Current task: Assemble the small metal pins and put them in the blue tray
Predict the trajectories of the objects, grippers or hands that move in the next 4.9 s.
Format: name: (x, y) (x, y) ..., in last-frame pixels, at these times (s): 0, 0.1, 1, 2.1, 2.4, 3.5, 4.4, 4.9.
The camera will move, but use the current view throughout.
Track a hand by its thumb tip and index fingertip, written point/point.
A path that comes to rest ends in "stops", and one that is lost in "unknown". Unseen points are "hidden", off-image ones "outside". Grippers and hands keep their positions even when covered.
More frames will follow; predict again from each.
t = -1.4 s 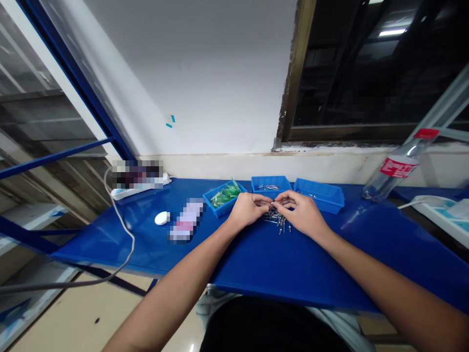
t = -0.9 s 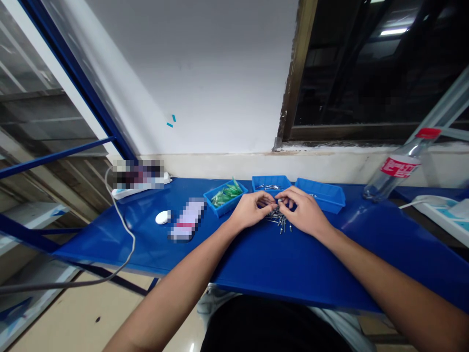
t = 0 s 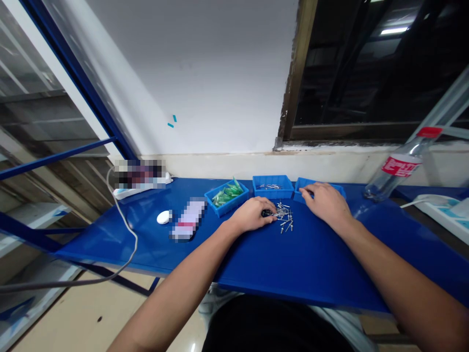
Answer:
left hand: (276, 220)/(279, 215) (276, 219)/(278, 215) (272, 210)/(275, 209) (273, 206)/(276, 203) (272, 207)/(275, 199) (271, 207)/(275, 201) (272, 207)/(275, 204) (277, 203)/(276, 204)
right hand: (302, 190)/(303, 194) (301, 190)/(302, 191) (281, 208)/(275, 209) (279, 204)/(276, 202) stops

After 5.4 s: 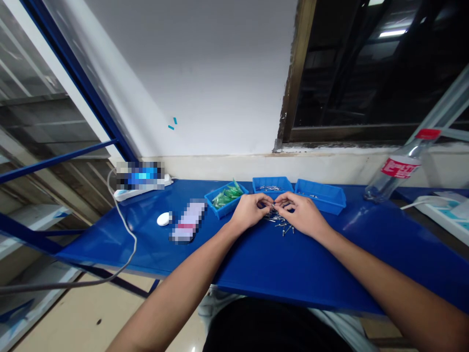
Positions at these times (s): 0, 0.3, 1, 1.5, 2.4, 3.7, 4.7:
small metal pin: (274, 203) (274, 202) (302, 193) hidden hidden hidden hidden
left hand: (271, 209)/(274, 204) (272, 208)/(272, 198) (278, 215)/(276, 207) (272, 214)/(275, 211) (272, 204)/(278, 200) (270, 206)/(271, 189) (278, 202)/(275, 191)
right hand: (277, 207)/(276, 204) (280, 208)/(273, 204) (305, 194)/(302, 193) (283, 207)/(278, 206) (283, 201)/(279, 200) (280, 201)/(277, 196) (282, 203)/(280, 201)

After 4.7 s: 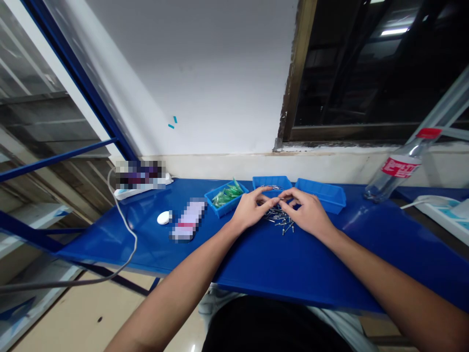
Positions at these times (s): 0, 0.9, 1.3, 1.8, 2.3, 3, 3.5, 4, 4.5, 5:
left hand: (277, 201)/(275, 190) (273, 202)/(270, 189) (275, 205)/(269, 195) (272, 206)/(275, 197) (279, 206)/(277, 190) (273, 205)/(270, 185) (272, 208)/(278, 190) (271, 199)/(271, 187) (269, 207)/(272, 201) (263, 208)/(273, 202)
right hand: (282, 202)/(279, 200) (280, 201)/(275, 197) (280, 201)/(276, 197) (279, 207)/(279, 206) (282, 209)/(277, 198) (278, 205)/(273, 203) (281, 203)/(279, 206) (278, 202)/(277, 204) (283, 192)/(283, 198) (276, 206)/(270, 205)

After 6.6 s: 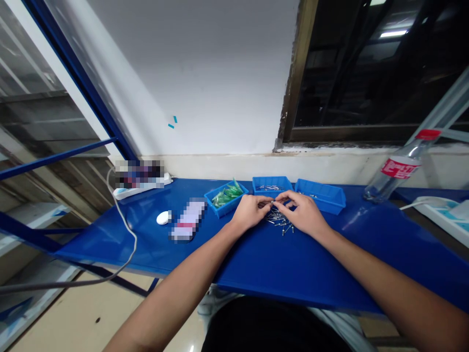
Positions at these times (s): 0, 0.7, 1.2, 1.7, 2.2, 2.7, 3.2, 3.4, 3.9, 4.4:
small metal pin: (273, 202) (276, 203) (274, 202) (275, 200) (274, 201) (276, 203) (301, 186) (301, 191) hidden hidden
left hand: (271, 206)/(276, 202) (277, 204)/(276, 206) (271, 207)/(277, 204) (274, 201)/(274, 203) (274, 207)/(275, 202) (271, 206)/(274, 197) (286, 221)/(283, 209) (284, 226)/(284, 212) (277, 218)/(279, 213) (271, 213)/(274, 211)
right hand: (277, 204)/(276, 202) (279, 205)/(276, 203) (277, 204)/(276, 200) (279, 205)/(274, 203) (278, 204)/(275, 202) (277, 207)/(277, 203) (303, 190)/(299, 187) (303, 191)/(301, 192) (295, 192)/(295, 192) (284, 200)/(281, 200)

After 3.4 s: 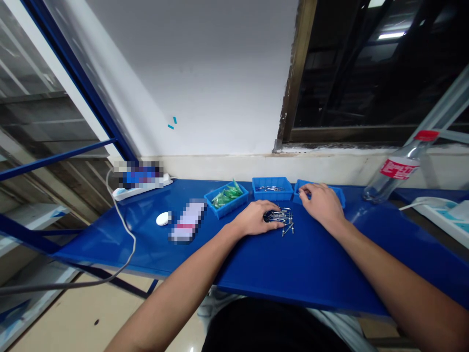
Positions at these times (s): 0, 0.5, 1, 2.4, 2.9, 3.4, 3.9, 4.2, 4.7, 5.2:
small metal pin: hidden hidden (273, 210) (277, 204) (280, 201) (273, 203) (278, 205) (275, 201) (277, 200) (284, 188)
left hand: (284, 227)/(283, 212) (277, 218)/(279, 214) (271, 213)/(274, 212) (277, 204)/(277, 202) (279, 204)/(278, 199) (273, 207)/(274, 190) (275, 210)/(278, 192) (274, 199)/(271, 186) (275, 201)/(275, 191) (279, 218)/(279, 210)
right hand: (303, 191)/(300, 193) (295, 192)/(294, 192) (284, 201)/(281, 201) (280, 207)/(281, 206) (283, 205)/(280, 203) (276, 208)/(274, 204) (281, 206)/(281, 208) (280, 203)/(278, 210) (279, 201)/(278, 205) (283, 192)/(281, 200)

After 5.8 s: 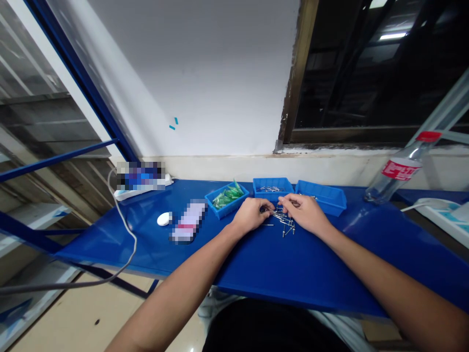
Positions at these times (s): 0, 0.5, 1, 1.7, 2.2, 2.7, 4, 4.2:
small metal pin: (273, 210) (275, 203) (276, 204) (276, 201) (278, 202) (276, 204) stops
left hand: (271, 213)/(275, 211) (272, 204)/(274, 201) (275, 205)/(276, 202) (275, 201)/(276, 203) (279, 205)/(281, 205) (275, 207)/(278, 205) (274, 206)/(270, 184) (274, 211)/(276, 189)

